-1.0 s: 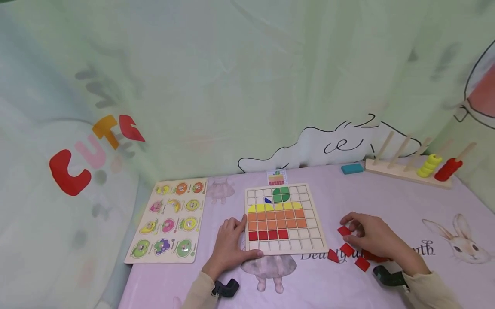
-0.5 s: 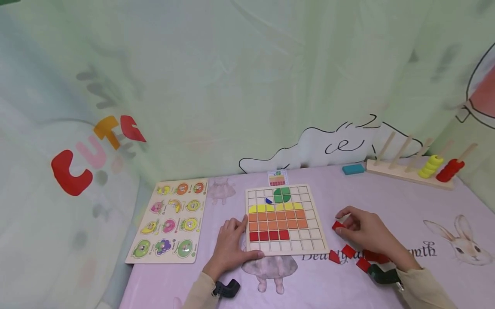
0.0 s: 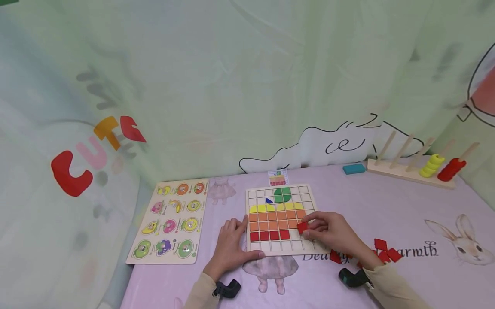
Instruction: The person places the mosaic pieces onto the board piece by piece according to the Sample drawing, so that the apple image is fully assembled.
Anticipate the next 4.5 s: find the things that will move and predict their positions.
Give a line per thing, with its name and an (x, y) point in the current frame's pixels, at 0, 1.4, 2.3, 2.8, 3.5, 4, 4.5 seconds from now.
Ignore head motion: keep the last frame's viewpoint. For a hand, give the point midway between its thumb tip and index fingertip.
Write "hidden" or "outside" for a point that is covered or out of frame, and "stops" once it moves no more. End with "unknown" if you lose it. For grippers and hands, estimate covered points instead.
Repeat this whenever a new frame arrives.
red square tile: (302, 227) (295, 234) stops
red quarter-circle tile: (335, 257) (335, 257) (338, 244) (338, 230) stops
red square tile: (348, 256) (348, 256) (348, 256) (348, 256) (347, 248) (342, 251) (329, 234)
right hand: (314, 227) (314, 233) (345, 244) (346, 230) (359, 248) (354, 251) (337, 228)

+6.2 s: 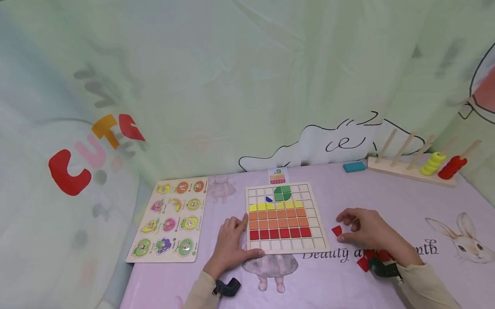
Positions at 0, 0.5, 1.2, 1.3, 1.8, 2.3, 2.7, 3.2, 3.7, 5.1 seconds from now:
red quarter-circle tile: (337, 230) (333, 233) (337, 222) (337, 221) (330, 213) (309, 212) (271, 238) (258, 244) stops
red square tile: (364, 264) (364, 264) (364, 264) (364, 264) (364, 264) (364, 264) (364, 264) (364, 264) (364, 264) (356, 250)
right hand: (348, 229) (341, 231) (345, 226) (346, 224) (341, 210) (319, 213) (282, 239) (267, 247) (266, 245) (363, 252)

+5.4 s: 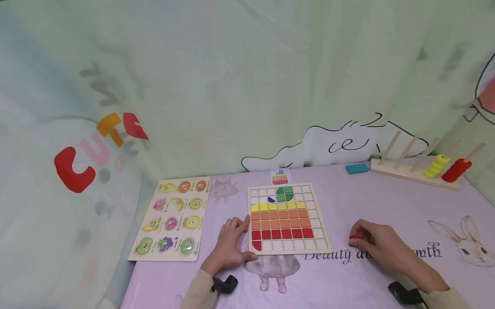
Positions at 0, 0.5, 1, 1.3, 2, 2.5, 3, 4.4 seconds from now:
red square tile: (355, 237) (355, 222) (323, 220) (319, 242) (317, 236) (293, 224) (269, 240) (267, 245)
right hand: (360, 240) (364, 218) (335, 218) (327, 225) (324, 234) (301, 224) (281, 242) (327, 233)

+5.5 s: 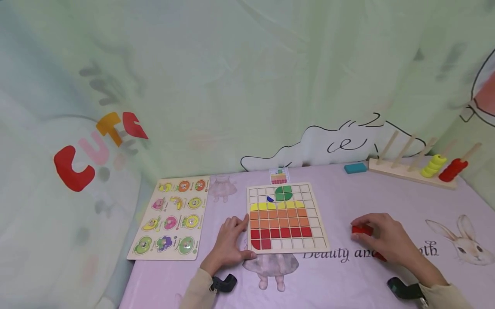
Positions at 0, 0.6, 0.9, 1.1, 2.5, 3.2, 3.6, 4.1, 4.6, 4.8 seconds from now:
red square tile: (357, 229) (339, 215) (312, 218) (288, 232) (276, 244) stops
red square tile: (368, 230) (356, 236) (356, 236) (356, 236) (356, 236) (357, 237) (357, 237) (353, 234) (303, 232) (292, 235)
right hand: (362, 231) (347, 216) (321, 218) (299, 230) (294, 242) (367, 235) (365, 237) (357, 234) (314, 232) (304, 236)

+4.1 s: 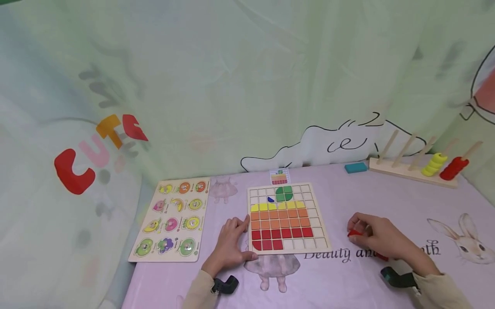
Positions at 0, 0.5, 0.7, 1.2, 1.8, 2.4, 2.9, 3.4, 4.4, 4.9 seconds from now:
red square tile: (354, 233) (304, 232) (294, 236) (288, 243) stops
red square tile: (396, 253) (396, 253) (396, 253) (396, 253) (396, 253) (396, 253) (369, 248) (340, 228) (299, 242) (298, 243)
red quarter-circle tile: (383, 257) (383, 257) (383, 257) (383, 257) (383, 257) (383, 257) (356, 250) (348, 242) stops
right hand: (358, 234) (315, 232) (305, 237) (300, 240) (301, 244) (394, 250) (372, 248) (346, 227) (309, 242) (314, 240)

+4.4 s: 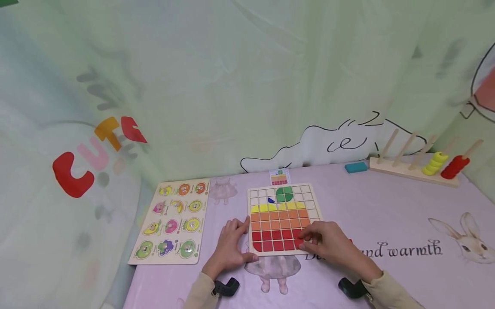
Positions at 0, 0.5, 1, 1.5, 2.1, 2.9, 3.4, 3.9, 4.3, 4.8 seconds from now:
red quarter-circle tile: (350, 240) (349, 243) (349, 245) (349, 234) (323, 222) (313, 241) (310, 244) stops
right hand: (310, 243) (315, 240) (357, 246) (350, 232) (331, 224) (324, 241) (321, 243) (315, 243) (315, 243) (321, 241)

